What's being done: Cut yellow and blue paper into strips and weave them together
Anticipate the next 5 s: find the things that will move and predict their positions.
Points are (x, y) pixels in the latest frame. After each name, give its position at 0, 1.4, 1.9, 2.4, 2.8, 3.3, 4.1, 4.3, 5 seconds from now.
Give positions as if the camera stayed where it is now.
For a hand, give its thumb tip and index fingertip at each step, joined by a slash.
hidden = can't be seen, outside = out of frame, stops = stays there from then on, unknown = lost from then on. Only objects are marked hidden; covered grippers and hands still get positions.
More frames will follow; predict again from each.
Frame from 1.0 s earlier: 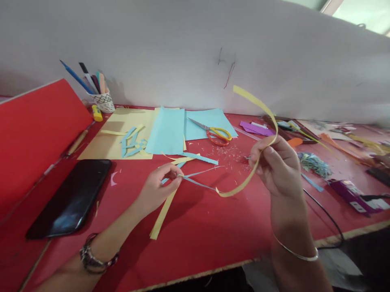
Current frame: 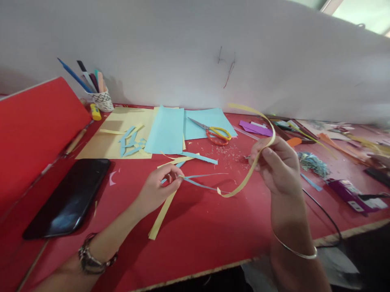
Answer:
woven blue and yellow paper strips: (182, 179) (191, 185) (191, 185) (193, 189) (194, 189) (193, 187) (195, 186) (194, 187) (186, 179)
yellow paper strip: (266, 145) (199, 173) (196, 175) (195, 170) (191, 176) (185, 176) (196, 192) (196, 194) (191, 187)
left hand: (180, 177)/(182, 180) (186, 183)/(190, 189) (187, 184)/(190, 188) (189, 187)/(194, 191) (189, 187)/(194, 191) (190, 187)/(194, 188) (192, 185)/(194, 187) (193, 186)/(194, 190) (185, 175)/(185, 180)
right hand: (264, 148)/(260, 150) (199, 188)/(210, 182) (202, 187)/(194, 180) (201, 186)/(195, 180) (201, 188)/(194, 188) (203, 189)/(195, 186) (201, 184)/(198, 188) (200, 184)/(197, 189) (223, 164)/(223, 163)

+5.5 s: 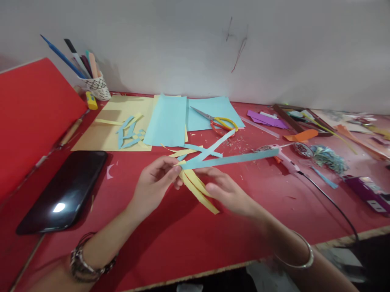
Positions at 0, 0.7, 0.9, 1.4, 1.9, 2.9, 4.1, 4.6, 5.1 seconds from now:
woven blue and yellow paper strips: (185, 168) (185, 168) (187, 170) (195, 180) (195, 181) (199, 184) (197, 188) (200, 186) (195, 181)
yellow paper strip: (198, 183) (196, 181) (202, 188) (204, 188) (219, 209) (223, 209) (218, 207) (218, 212) (212, 199)
left hand: (183, 167)/(179, 169) (183, 166)/(184, 163) (187, 170)/(186, 169) (195, 181)/(196, 178) (197, 181)/(198, 180) (201, 188)/(203, 190) (191, 175)/(188, 193) (199, 186)/(186, 202) (193, 178)/(190, 197)
right hand: (203, 181)/(195, 180) (199, 180)/(213, 193) (197, 186)/(208, 196) (200, 181)/(200, 196) (200, 182)/(202, 198) (205, 175)/(210, 191) (203, 177)/(209, 191) (206, 175)/(211, 191) (202, 181)/(205, 193)

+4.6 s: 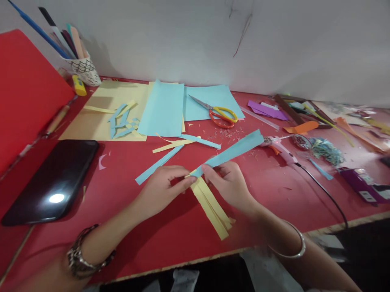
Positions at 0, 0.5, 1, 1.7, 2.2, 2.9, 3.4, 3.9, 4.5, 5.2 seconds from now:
woven blue and yellow paper strips: (196, 177) (191, 172) (190, 172) (196, 175) (195, 176) (190, 175) (187, 174) (184, 172) (179, 165) (179, 165)
yellow paper strip: (214, 203) (208, 190) (211, 193) (215, 198) (216, 200) (211, 200) (205, 195) (203, 193) (201, 186) (199, 187)
yellow paper strip: (173, 145) (173, 145) (173, 145) (173, 145) (173, 145) (173, 145) (178, 137) (187, 129) (236, 105) (237, 132)
left hand: (195, 176)/(181, 192) (189, 169)/(185, 187) (190, 167)/(183, 186) (197, 173)/(192, 186) (194, 174)/(181, 191) (189, 171)/(183, 186) (187, 172)/(183, 180) (184, 168)/(180, 181) (179, 160)/(174, 174) (176, 161)/(172, 172)
right hand: (203, 166)/(208, 181) (198, 172)/(202, 184) (197, 172)/(199, 180) (201, 164)/(202, 175) (200, 166)/(200, 177) (200, 166)/(195, 174) (197, 146)/(190, 131) (200, 130)/(198, 135) (243, 115)/(242, 110) (250, 124)/(240, 122)

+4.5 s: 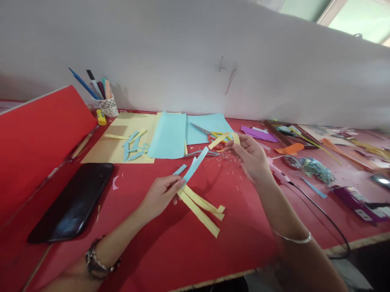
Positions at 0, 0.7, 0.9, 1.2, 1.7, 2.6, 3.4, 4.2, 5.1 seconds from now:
yellow paper strip: (227, 136) (229, 157) (225, 154) (224, 159) (220, 157) (196, 173) (204, 175) (200, 173) (192, 183)
right hand: (233, 143)/(233, 139) (238, 151)/(231, 149) (236, 149)/(231, 144) (230, 150)/(228, 151) (227, 153)/(222, 150) (193, 183)/(202, 182) (199, 175)/(197, 191) (199, 174)/(200, 185) (192, 184)/(200, 199)

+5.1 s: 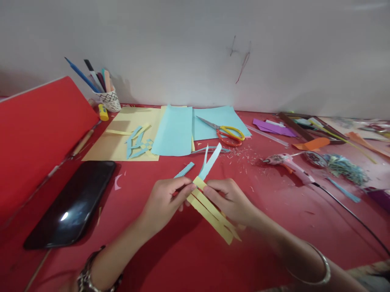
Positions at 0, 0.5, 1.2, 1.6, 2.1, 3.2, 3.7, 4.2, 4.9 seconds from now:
woven blue and yellow paper strips: (197, 189) (196, 191) (195, 194) (193, 189) (178, 174) (182, 176) (219, 199) (220, 212) (197, 212)
yellow paper strip: (213, 211) (213, 215) (212, 218) (210, 214) (198, 193) (202, 189) (231, 216) (238, 222) (224, 213)
yellow paper strip: (203, 186) (201, 186) (201, 189) (205, 197) (195, 180) (205, 185) (225, 199) (232, 212) (241, 194)
left hand: (194, 184)/(190, 199) (193, 184)/(191, 201) (194, 185)/(193, 199) (189, 181)/(189, 196) (170, 166)/(175, 172) (176, 169)/(179, 179) (214, 192)/(207, 210) unknown
right hand: (202, 187)/(212, 204) (201, 191)/(212, 207) (201, 193)/(214, 206) (201, 194)/(216, 204) (202, 190)/(206, 202) (235, 197)/(236, 206) (223, 196)/(216, 195) (224, 200)/(218, 203) (198, 207)/(201, 213)

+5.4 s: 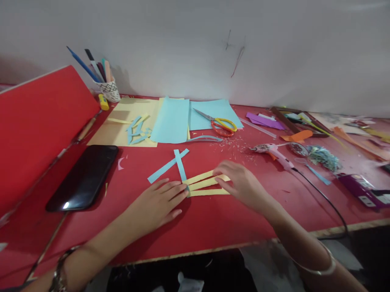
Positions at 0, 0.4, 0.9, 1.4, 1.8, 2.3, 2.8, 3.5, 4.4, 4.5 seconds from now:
yellow paper strip: (206, 184) (205, 183) (200, 183) (205, 181) (204, 180) (206, 179) (223, 172) (203, 181) hidden hidden
left hand: (180, 207)/(188, 196) (187, 198)/(185, 193) (189, 195)/(187, 192) (187, 192)/(186, 194) (187, 193)/(187, 195) (186, 192)/(189, 192) (187, 193)/(187, 196) (186, 193)/(186, 196) (199, 186)/(189, 193) (194, 185)/(189, 189)
right hand: (213, 178)/(209, 177) (218, 191)/(211, 190) (213, 185)/(210, 191) (215, 184)/(213, 189) (218, 183)/(217, 189) (215, 180)/(213, 174) (196, 193)/(193, 191) (217, 180)/(213, 181) (205, 179)/(199, 182) (203, 178)/(195, 180)

